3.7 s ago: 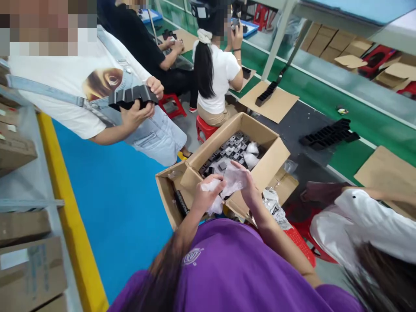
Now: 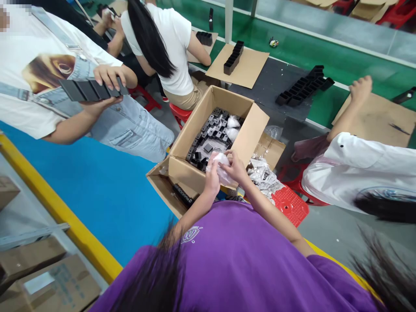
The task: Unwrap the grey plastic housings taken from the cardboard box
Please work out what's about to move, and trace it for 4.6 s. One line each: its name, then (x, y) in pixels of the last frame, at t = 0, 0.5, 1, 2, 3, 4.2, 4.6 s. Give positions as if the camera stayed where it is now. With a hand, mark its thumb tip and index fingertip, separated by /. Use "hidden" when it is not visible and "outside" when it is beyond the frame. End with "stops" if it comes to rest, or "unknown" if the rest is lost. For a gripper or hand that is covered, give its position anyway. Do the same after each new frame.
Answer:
translucent white plastic wrap: (222, 168) (219, 166) (230, 159) (228, 161) (230, 165) (236, 165) (228, 185)
left hand: (218, 159)/(219, 152) (208, 153)/(216, 150) unknown
right hand: (219, 164)/(223, 157) (220, 179)/(217, 166) (227, 163)/(230, 154) (229, 162)/(232, 162) (230, 163)/(232, 163) (238, 165)/(237, 163) (220, 184)/(221, 182)

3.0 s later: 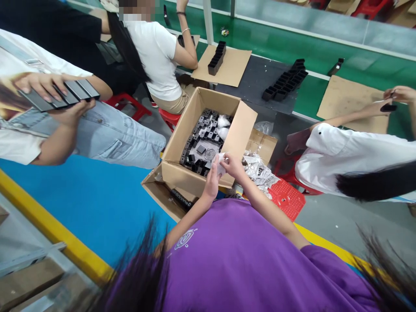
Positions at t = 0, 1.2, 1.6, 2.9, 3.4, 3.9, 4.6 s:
translucent white plastic wrap: (220, 165) (227, 164) (221, 185) (247, 191) (246, 196) (235, 186) (223, 136)
left hand: (213, 161)/(219, 154) (219, 167)/(217, 158) (222, 192)/(225, 176) unknown
right hand: (221, 163)/(223, 163) (229, 164)/(228, 162) (212, 185)/(213, 182) (245, 195)/(243, 192) (243, 198)/(245, 195) (231, 186)/(236, 181) (217, 132)/(220, 128)

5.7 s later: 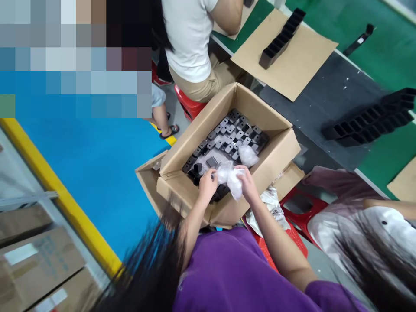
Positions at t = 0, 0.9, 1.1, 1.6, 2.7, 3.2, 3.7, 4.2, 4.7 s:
translucent white plastic wrap: (234, 184) (225, 194) (226, 196) (221, 193) (222, 172) (222, 164) stops
crumpled white plastic wrap: (225, 173) (224, 189) (223, 191) (220, 189) (222, 172) (220, 165) stops
crumpled white plastic wrap: (248, 155) (248, 155) (248, 155) (248, 155) (245, 156) (222, 164) (231, 160) stops
left hand: (216, 176)/(218, 172) (220, 185)/(222, 187) (218, 183)/(220, 189) (220, 192)/(218, 191) (216, 171)/(215, 173) (208, 173)/(208, 169) (222, 173)/(223, 170) (238, 174)/(239, 166) (243, 172)/(247, 164)
right hand: (233, 177)/(230, 169) (226, 194)/(222, 191) (226, 195)/(224, 186) (221, 189)/(219, 184) (240, 153)/(241, 145) (218, 164)/(217, 164) (242, 171)/(243, 172) (247, 182)/(243, 179) (247, 183)/(241, 180)

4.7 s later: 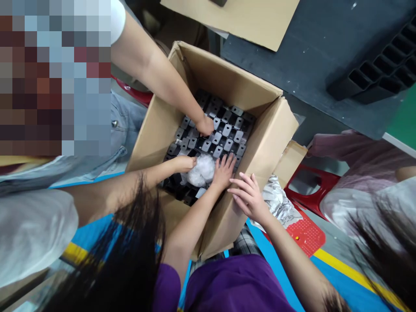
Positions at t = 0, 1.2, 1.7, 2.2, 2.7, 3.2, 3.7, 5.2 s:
grey plastic housing: hidden (221, 178) (238, 201) (276, 194) (283, 196) (285, 200) (291, 207) (280, 213)
grey plastic housing: hidden hidden hidden (228, 168) (233, 171) (241, 179) (270, 199) (256, 206)
left hand: (232, 171)/(235, 160) (226, 183)/(224, 179) (242, 218)/(232, 196) (230, 174)/(228, 165) unknown
right hand: (236, 195)/(227, 192) (236, 195)/(227, 191) (230, 210)/(238, 183) (258, 204)/(282, 179) (265, 206)/(293, 182) (265, 210)/(291, 182) (281, 227)/(284, 187) (278, 241)/(268, 191)

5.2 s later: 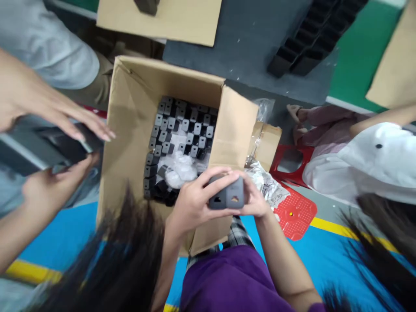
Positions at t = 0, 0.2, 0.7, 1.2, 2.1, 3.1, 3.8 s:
grey plastic housing: (235, 192) (231, 189) (289, 101) (286, 68) (282, 20) stops
grey plastic housing: (217, 192) (214, 191) (279, 103) (277, 76) (274, 36) stops
grey plastic housing: hidden hidden hidden hidden (208, 162) (163, 229) outside
grey plastic housing: hidden hidden hidden hidden hidden (198, 132) (166, 284)
left hand: (236, 211)/(235, 176) (232, 201)/(233, 177) (209, 186)/(197, 157) (179, 198)/(183, 188) (209, 176)/(213, 162) (168, 242)/(154, 227) outside/(142, 269)
right hand: (232, 217)/(225, 176) (241, 201)/(226, 170) (268, 113)/(288, 83) unknown

